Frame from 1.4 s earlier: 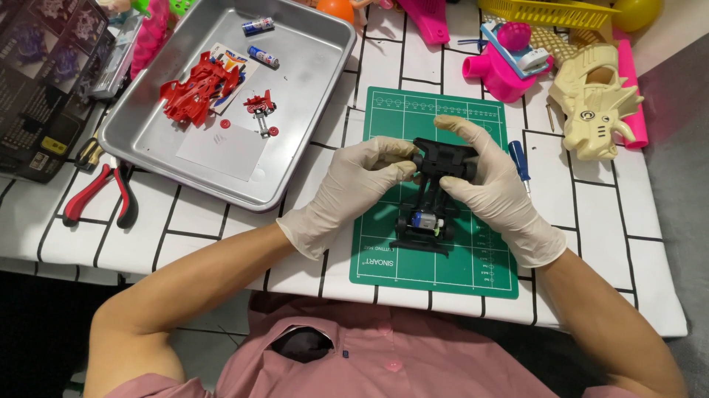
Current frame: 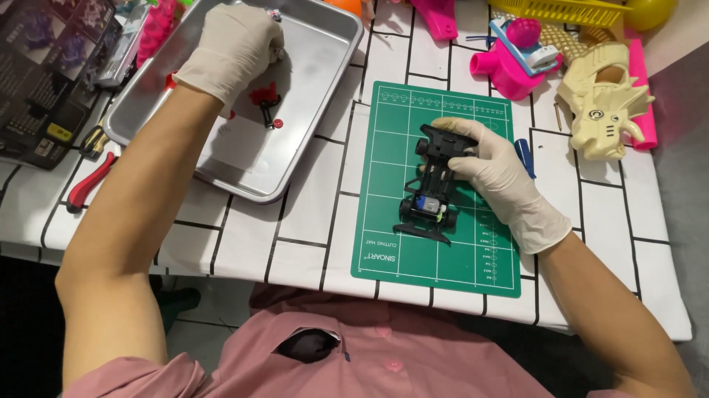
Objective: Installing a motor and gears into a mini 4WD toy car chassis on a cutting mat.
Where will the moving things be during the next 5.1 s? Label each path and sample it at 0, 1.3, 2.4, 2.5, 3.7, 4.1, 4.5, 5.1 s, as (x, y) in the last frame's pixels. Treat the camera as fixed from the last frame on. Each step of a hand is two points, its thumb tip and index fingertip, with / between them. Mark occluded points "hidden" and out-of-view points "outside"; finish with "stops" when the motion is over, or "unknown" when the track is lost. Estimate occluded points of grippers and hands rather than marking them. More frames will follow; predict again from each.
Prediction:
black toy car chassis: (435, 182) (417, 171) (411, 170) stops
blue and white AA battery: hidden (420, 161) (416, 164) (412, 169) (413, 164) (410, 159) stops
left hand: (269, 49)/(276, 50) (434, 161)/(432, 153) (407, 182)/(417, 107) (404, 181)/(401, 97) (412, 184)/(394, 112) (413, 178)/(388, 104) (410, 183)/(386, 106) (409, 186)/(391, 105)
right hand: (449, 169)/(436, 124) (429, 172)/(438, 143) (425, 184)/(428, 157) (419, 188)/(423, 160) (424, 179)/(420, 163) (418, 174)/(417, 159) (420, 173)/(419, 162) (416, 175)/(417, 170)

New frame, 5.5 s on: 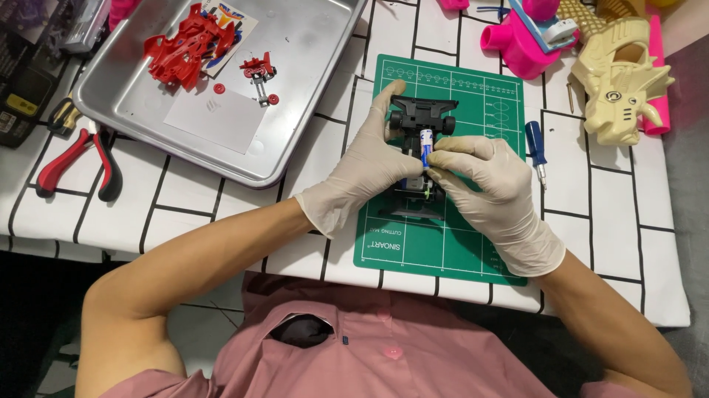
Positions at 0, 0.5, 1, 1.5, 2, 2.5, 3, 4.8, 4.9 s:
black toy car chassis: (420, 156) (422, 155) (421, 152) (421, 153) (419, 151) (420, 152) (423, 158) (446, 169) (445, 169)
blue and white AA battery: (427, 148) (429, 148) (430, 146) (430, 144) (427, 142) (426, 144) (430, 150) (453, 165) (452, 165)
left hand: (420, 173)/(402, 82) (421, 173)/(408, 86) (419, 170)/(412, 82) (418, 166)/(414, 82) (416, 163)/(411, 78) (419, 157)/(409, 78) (439, 166)/(409, 82) unknown
right hand: (428, 161)/(430, 159) (430, 159)/(433, 161) (432, 159)/(432, 159) (433, 158)/(432, 154) (436, 154)/(429, 155) (442, 150)/(428, 155) (463, 139)/(472, 109) (445, 158)/(461, 108) (443, 158)/(458, 108)

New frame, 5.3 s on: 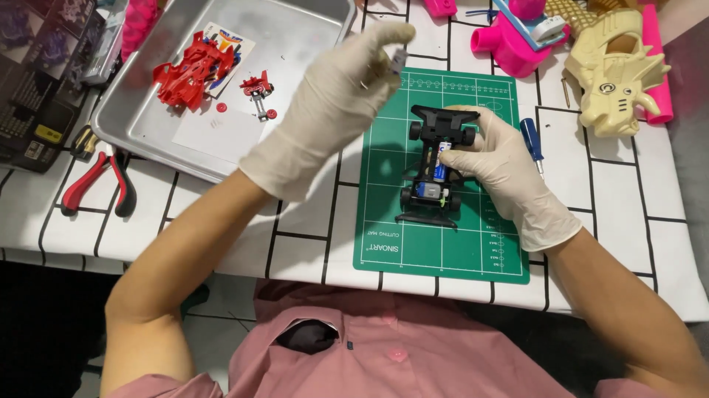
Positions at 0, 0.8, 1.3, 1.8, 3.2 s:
blue and white AA battery: (397, 61) hidden hidden hidden (430, 162)
left hand: (384, 73)/(408, 36) (424, 161)/(455, 153) (426, 177)/(436, 167) (429, 183)/(437, 168) (429, 179)/(434, 140)

